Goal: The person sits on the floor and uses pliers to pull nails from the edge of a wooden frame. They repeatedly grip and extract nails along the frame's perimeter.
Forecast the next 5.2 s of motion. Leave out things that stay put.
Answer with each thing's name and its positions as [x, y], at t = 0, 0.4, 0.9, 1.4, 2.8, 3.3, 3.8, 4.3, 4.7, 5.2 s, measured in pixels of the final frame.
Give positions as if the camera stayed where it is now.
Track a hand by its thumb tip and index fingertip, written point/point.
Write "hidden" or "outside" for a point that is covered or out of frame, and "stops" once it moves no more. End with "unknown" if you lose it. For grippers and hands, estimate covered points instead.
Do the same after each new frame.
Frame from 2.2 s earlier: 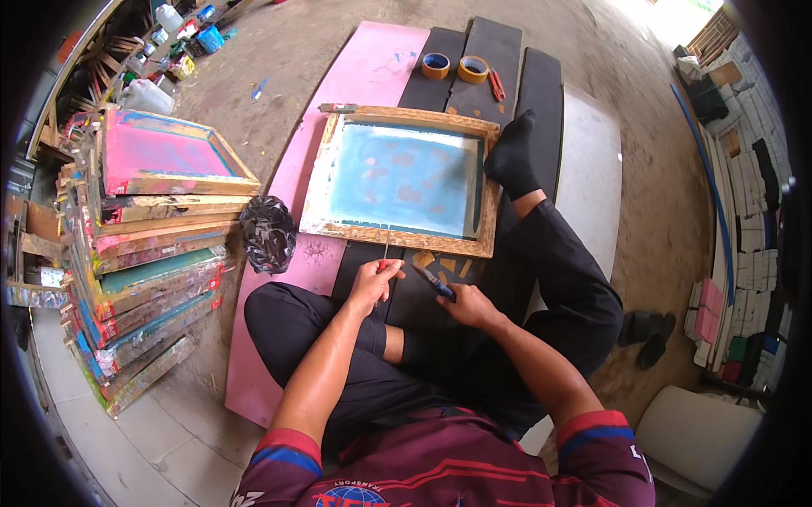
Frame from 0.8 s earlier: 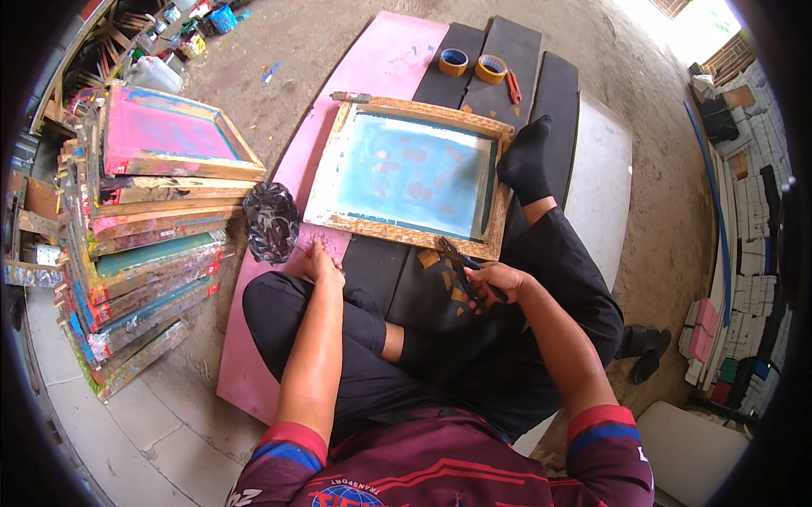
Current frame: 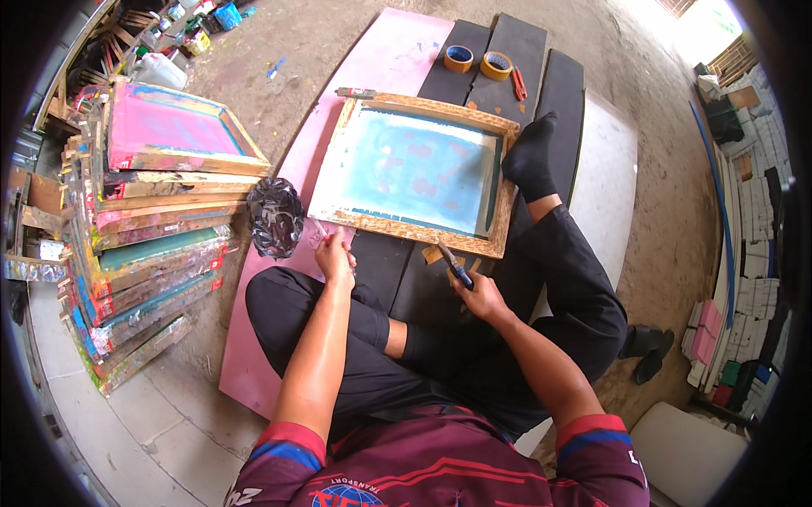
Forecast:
blue-handled pliers: [458, 270] [430, 284] [456, 273] [461, 268] [452, 276] [456, 270] [457, 268] [437, 279] [451, 274] [459, 265]
small red-handled screwdriver: [329, 240] [389, 251] [340, 246] [316, 251] [348, 245] [314, 248] [336, 242] [393, 250] [353, 241] [316, 248]
left hand: [339, 228]/[342, 238] [402, 254]/[406, 260] [352, 236]/[350, 242] [326, 235]/[329, 243] [361, 236]/[361, 241] [323, 234]/[327, 243] [348, 230]/[351, 238] [410, 254]/[412, 258] [369, 237]/[369, 242] [323, 234]/[330, 244]
right hand: [452, 280]/[459, 283] [426, 298]/[438, 309] [454, 280]/[454, 291] [457, 276]/[462, 290] [452, 284]/[446, 288] [456, 273]/[449, 283] [458, 277]/[468, 278] [442, 292]/[451, 285] [451, 283]/[447, 286] [458, 270]/[453, 280]

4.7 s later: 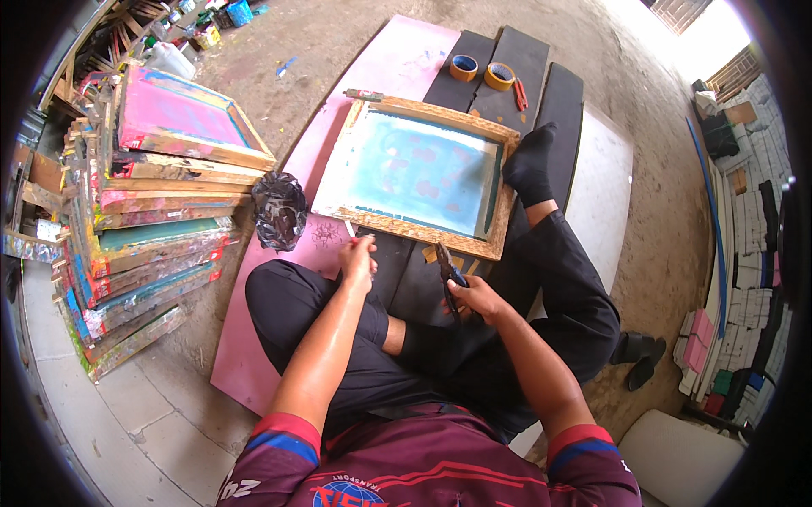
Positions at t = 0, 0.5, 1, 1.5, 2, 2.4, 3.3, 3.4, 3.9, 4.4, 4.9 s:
blue-handled pliers: [449, 274] [457, 265] [453, 270] [462, 261] [435, 282] [454, 269] [454, 269] [457, 268] [434, 283] [460, 264] [460, 263]
small red-handled screwdriver: [354, 238] [317, 244] [344, 237] [376, 239] [386, 246] [319, 244] [339, 238] [354, 236] [391, 248] [320, 242] [314, 246]
left hand: [370, 235]/[369, 240] [324, 230]/[331, 240] [357, 227]/[359, 237] [392, 239]/[391, 248] [402, 245]/[403, 251] [328, 228]/[333, 242] [351, 223]/[353, 237] [370, 228]/[370, 241] [405, 248]/[406, 254] [332, 229]/[333, 234] [321, 231]/[326, 241]
right hand: [449, 282]/[444, 286] [456, 270]/[451, 280] [450, 275]/[460, 283] [468, 275]/[474, 271] [432, 293]/[440, 298] [454, 275]/[449, 280] [454, 272]/[462, 278] [454, 273]/[463, 278] [432, 296]/[441, 301] [460, 266]/[459, 280] [457, 268]/[462, 284]

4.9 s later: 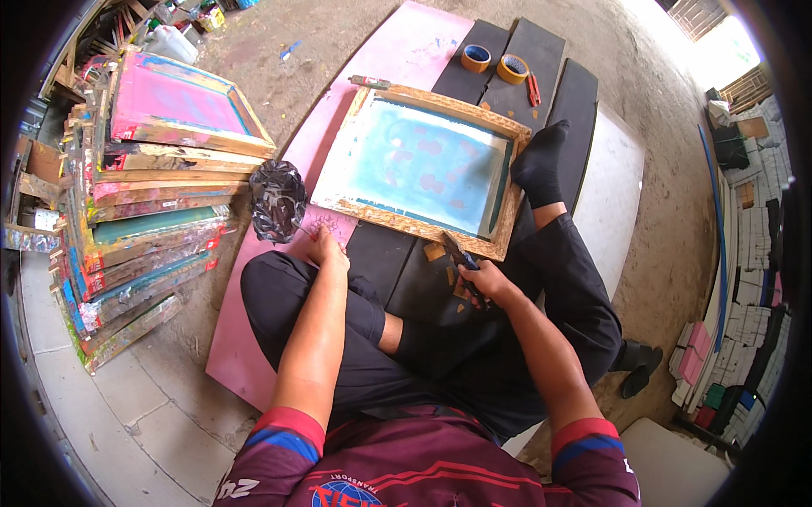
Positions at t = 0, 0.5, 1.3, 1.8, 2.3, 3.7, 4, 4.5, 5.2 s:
blue-handled pliers: [463, 261] [457, 268] [451, 272] [458, 262] [461, 260] [448, 272] [433, 272] [469, 270] [487, 259]
small red-handled screwdriver: [313, 236] [342, 224] [338, 229] [308, 232] [318, 227] [395, 241] [391, 234] [328, 226] [430, 259]
left hand: [322, 221]/[326, 231] [359, 217]/[361, 228] [354, 216]/[356, 230] [317, 214]/[319, 225] [328, 211]/[328, 220] [413, 246]/[413, 246] [408, 238]/[406, 242] [341, 212]/[343, 228] [436, 261]/[436, 256]
right hand: [459, 266]/[463, 282] [453, 277]/[463, 279] [445, 281]/[448, 290] [454, 276]/[465, 282] [456, 272]/[466, 271] [442, 284]/[449, 292] [425, 282]/[431, 289] [463, 275]/[461, 282] [480, 267]/[473, 267]

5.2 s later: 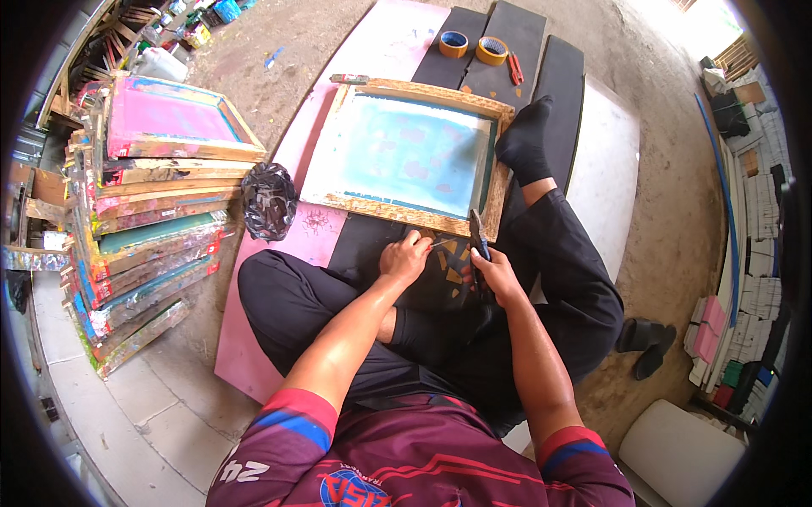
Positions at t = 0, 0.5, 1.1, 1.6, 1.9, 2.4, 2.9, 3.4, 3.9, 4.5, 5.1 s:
blue-handled pliers: [480, 242] [475, 243] [471, 250] [470, 249] [460, 252] [451, 256] [447, 256] [454, 238] [449, 247] [409, 252] [399, 252]
small red-handled screwdriver: [422, 247] [427, 246] [425, 241] [423, 245] [377, 223] [303, 222] [347, 227] [359, 227] [381, 230] [364, 227] [352, 226]
left hand: [428, 248]/[428, 243] [423, 244]/[420, 243] [428, 244]/[427, 237] [427, 242]/[425, 239] [383, 220]/[377, 222] [316, 213]/[318, 216] [359, 220]/[362, 224] [370, 222]/[372, 228] [394, 230]/[395, 235] [378, 227]/[381, 233] [368, 223]/[371, 228]
right hand: [472, 251]/[466, 252] [466, 253]/[463, 256] [462, 258]/[461, 264] [462, 259]/[460, 265] [453, 260]/[451, 267] [449, 260]/[450, 271] [441, 258]/[447, 269] [449, 246]/[468, 255] [445, 253]/[460, 257] [404, 264]/[420, 272] [392, 261]/[407, 271]

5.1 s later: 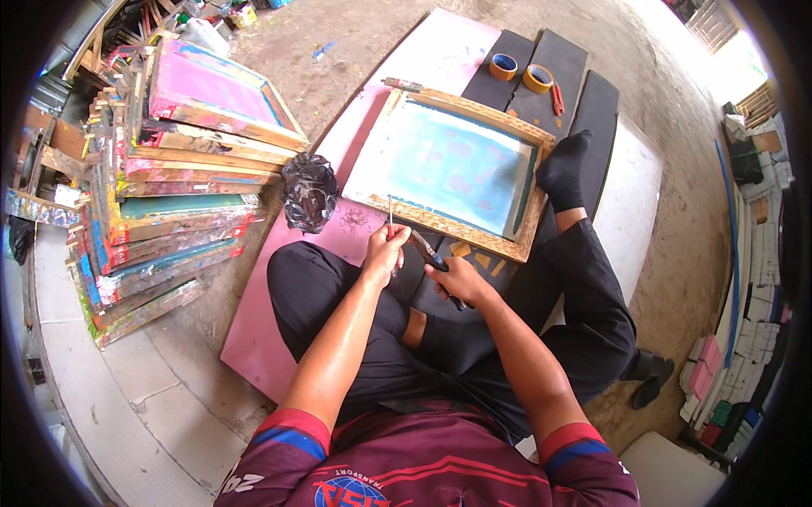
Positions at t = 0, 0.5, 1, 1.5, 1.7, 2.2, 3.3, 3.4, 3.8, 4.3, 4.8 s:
blue-handled pliers: [434, 260] [480, 270] [477, 261] [479, 259] [481, 258] [481, 253] [463, 264] [460, 264] [478, 262] stops
small red-handled screwdriver: [391, 229] [412, 236] [418, 235] [419, 237] [416, 236] [420, 237] [425, 236] [421, 235] [366, 223] [348, 225] [399, 231]
left hand: [407, 228]/[408, 233] [427, 239]/[425, 246] [431, 239]/[428, 246] [432, 239]/[428, 247] [431, 239]/[428, 247] [434, 239]/[430, 248] [439, 236]/[442, 243] [435, 234]/[436, 242] [375, 210]/[381, 222] [351, 209]/[361, 222] [411, 225]/[412, 233]
right hand: [427, 269]/[438, 280] [471, 273]/[477, 288] [471, 269]/[485, 275] [478, 265]/[491, 271] [478, 264]/[491, 267] [483, 266]/[495, 266] [459, 274]/[475, 273] [454, 275]/[470, 276] [470, 273]/[484, 279] [477, 263]/[491, 268] [477, 263]/[490, 269]

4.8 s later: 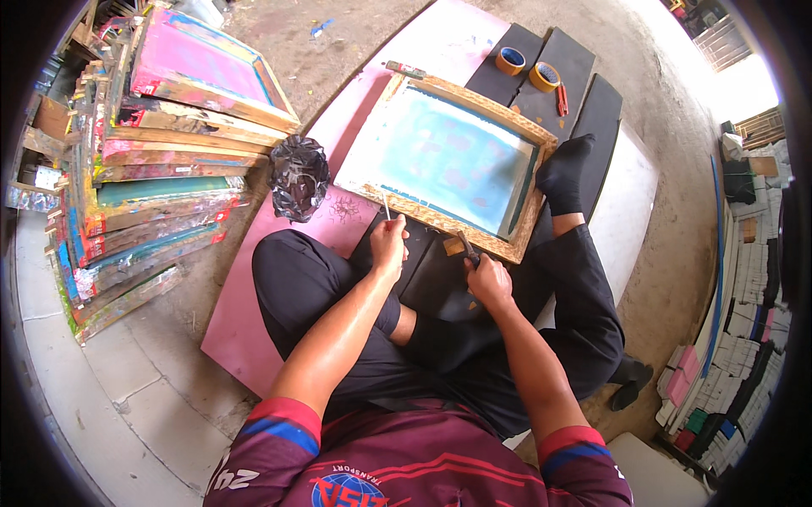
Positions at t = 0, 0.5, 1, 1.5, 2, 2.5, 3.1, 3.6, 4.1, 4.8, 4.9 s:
blue-handled pliers: [471, 253] [454, 268] [461, 272] [460, 274] [445, 270] [479, 263] [478, 252] [473, 256] [462, 267] [471, 262] [471, 261]
small red-handled screwdriver: [390, 222] [418, 233] [422, 230] [420, 225] [415, 223] [407, 224] [409, 223] [412, 225] [425, 234] [345, 212] [326, 211]
left hand: [402, 216]/[403, 225] [432, 234]/[431, 241] [434, 233]/[438, 235] [438, 231]/[440, 227] [426, 220]/[434, 231] [420, 222]/[421, 232] [424, 222]/[424, 232] [426, 223]/[426, 233] [439, 238]/[438, 242] [352, 196]/[358, 210] [334, 192]/[341, 207]
right hand: [468, 260]/[480, 266] [445, 282]/[454, 279] [464, 289]/[451, 275] [476, 287]/[440, 273] [458, 287]/[427, 272] [477, 281]/[482, 274] [478, 269]/[482, 254] [473, 262]/[485, 266] [457, 275]/[468, 276] [468, 263]/[464, 270] [469, 261]/[465, 269]

